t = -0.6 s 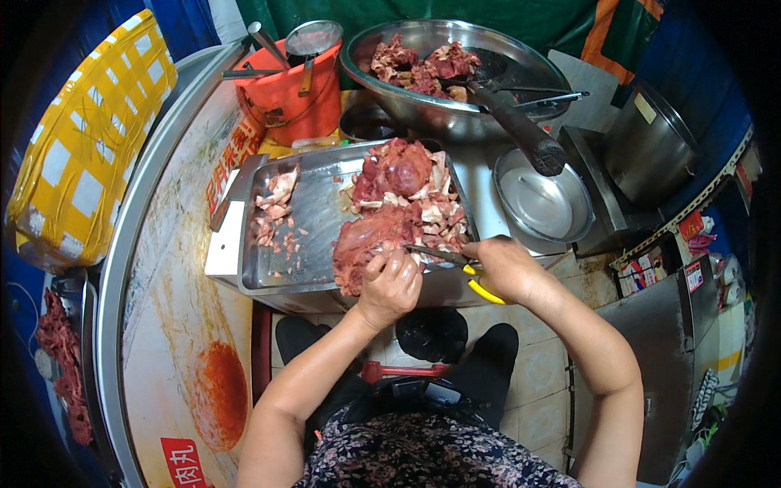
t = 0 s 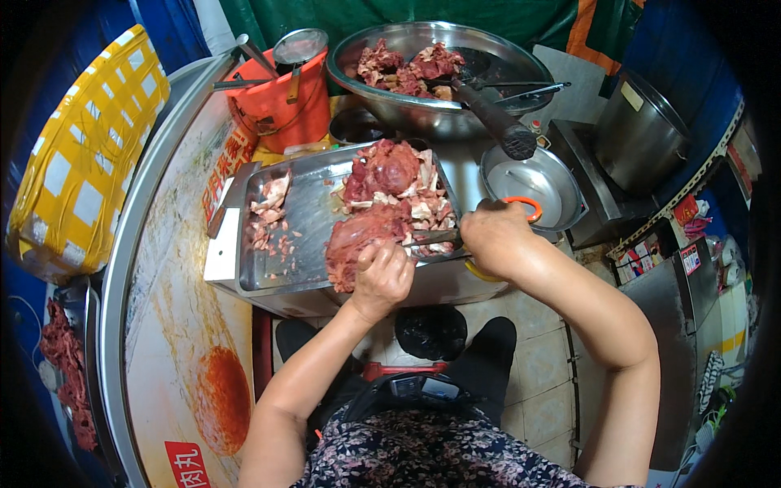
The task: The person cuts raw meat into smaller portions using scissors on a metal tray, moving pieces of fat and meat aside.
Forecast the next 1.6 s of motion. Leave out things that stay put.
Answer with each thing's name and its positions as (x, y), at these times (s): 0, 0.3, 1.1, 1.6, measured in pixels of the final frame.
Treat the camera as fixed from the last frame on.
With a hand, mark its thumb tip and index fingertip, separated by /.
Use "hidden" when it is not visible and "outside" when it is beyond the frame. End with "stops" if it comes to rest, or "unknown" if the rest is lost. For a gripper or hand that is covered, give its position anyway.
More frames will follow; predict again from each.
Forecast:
scissors with yellow and orange handles: (466, 242) (458, 222) (461, 246) (465, 235)
right hand: (482, 247)/(479, 238) (469, 243)/(463, 223) (469, 262)/(469, 254) (481, 245)/(482, 234)

